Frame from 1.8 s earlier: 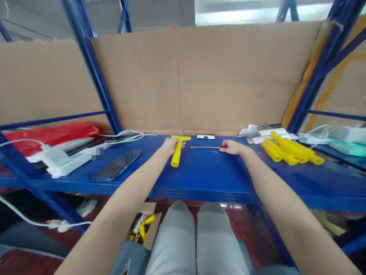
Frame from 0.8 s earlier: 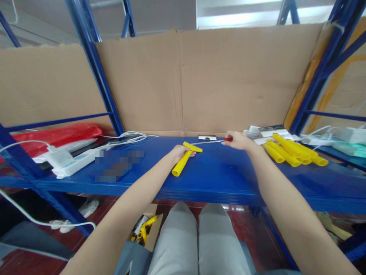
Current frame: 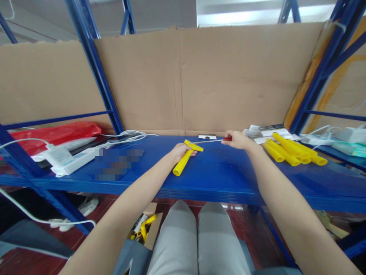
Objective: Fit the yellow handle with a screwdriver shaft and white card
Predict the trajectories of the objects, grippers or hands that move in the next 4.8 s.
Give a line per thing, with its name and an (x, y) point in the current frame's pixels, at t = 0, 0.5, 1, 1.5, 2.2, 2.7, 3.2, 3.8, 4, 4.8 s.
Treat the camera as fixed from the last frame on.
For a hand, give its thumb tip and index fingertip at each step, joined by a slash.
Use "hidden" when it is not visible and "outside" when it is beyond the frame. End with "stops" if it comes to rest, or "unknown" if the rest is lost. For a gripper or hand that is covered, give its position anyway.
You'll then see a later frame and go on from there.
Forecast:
left hand: (191, 149)/(193, 146) (192, 149)/(195, 146) (193, 148)/(195, 144) (194, 148)/(193, 143) (191, 145)/(190, 139) stops
right hand: (222, 141)/(225, 140) (222, 141)/(225, 140) (223, 142)/(226, 141) (223, 143)/(226, 142) (222, 142)/(225, 141) (222, 140)/(225, 139) (223, 139)/(224, 138) (221, 142)/(223, 145) (219, 142)/(226, 147) (220, 142)/(230, 147)

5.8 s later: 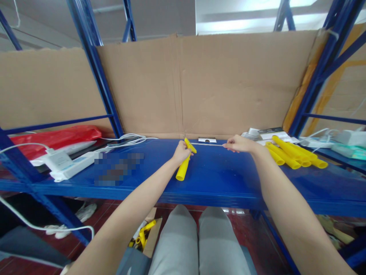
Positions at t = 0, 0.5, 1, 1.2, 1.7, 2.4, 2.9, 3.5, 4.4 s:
yellow T-shaped handle: (185, 161) (185, 161) (185, 161) (186, 161) (186, 161) (185, 161) (185, 161) (181, 147) (172, 141)
red-handled screwdriver: (217, 145) (217, 145) (218, 145) (218, 144) (218, 145) (217, 145) (218, 145) (216, 138) (208, 135)
left hand: (191, 151)/(188, 144) (191, 150)/(189, 144) (192, 149)/(189, 145) (191, 149)/(190, 144) (192, 149)/(190, 144) (192, 149)/(190, 144) (192, 149)/(190, 144) (188, 136)/(186, 128) (180, 130)/(178, 125)
right hand: (222, 145)/(229, 151) (222, 145)/(230, 151) (224, 144)/(231, 149) (224, 144)/(231, 150) (224, 145)/(230, 150) (222, 146)/(231, 150) (223, 145)/(230, 151) (225, 143)/(226, 142) (216, 140)/(216, 137)

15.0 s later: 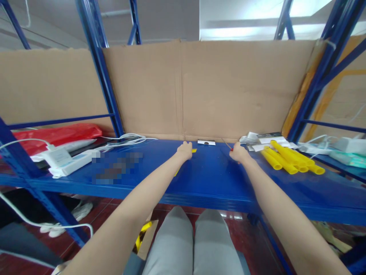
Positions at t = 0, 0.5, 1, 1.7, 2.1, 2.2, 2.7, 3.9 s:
yellow T-shaped handle: (184, 160) (189, 158) (194, 156) (194, 156) (194, 156) (194, 156) (194, 156) (191, 153)
red-handled screwdriver: (230, 148) (231, 152) (231, 154) (248, 153) stops
right hand: (231, 152)/(234, 147) (231, 155)/(232, 148) (229, 153)/(230, 148) (206, 144)/(215, 140) (206, 144)/(212, 140) (205, 144)/(212, 139) (208, 142)/(212, 138) (215, 139)/(215, 140)

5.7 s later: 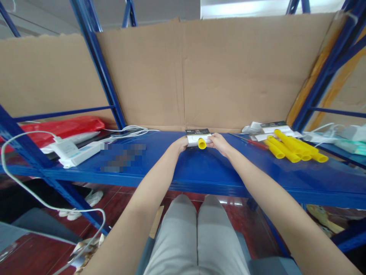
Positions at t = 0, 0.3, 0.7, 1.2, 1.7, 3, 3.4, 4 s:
yellow T-shaped handle: hidden (201, 142) (201, 141) (207, 143) (209, 146) (213, 153) (209, 152) (203, 150)
white and black card with a hole: (198, 137) (198, 139) (199, 139) (201, 139) (203, 138) (210, 142) (206, 142) (205, 140)
right hand: (207, 137)/(207, 136) (207, 139)/(203, 138) (208, 139)/(203, 138) (209, 141)/(205, 139) (209, 141)/(208, 140) (215, 139)/(215, 134) (214, 141)/(211, 140) (212, 141)/(212, 139)

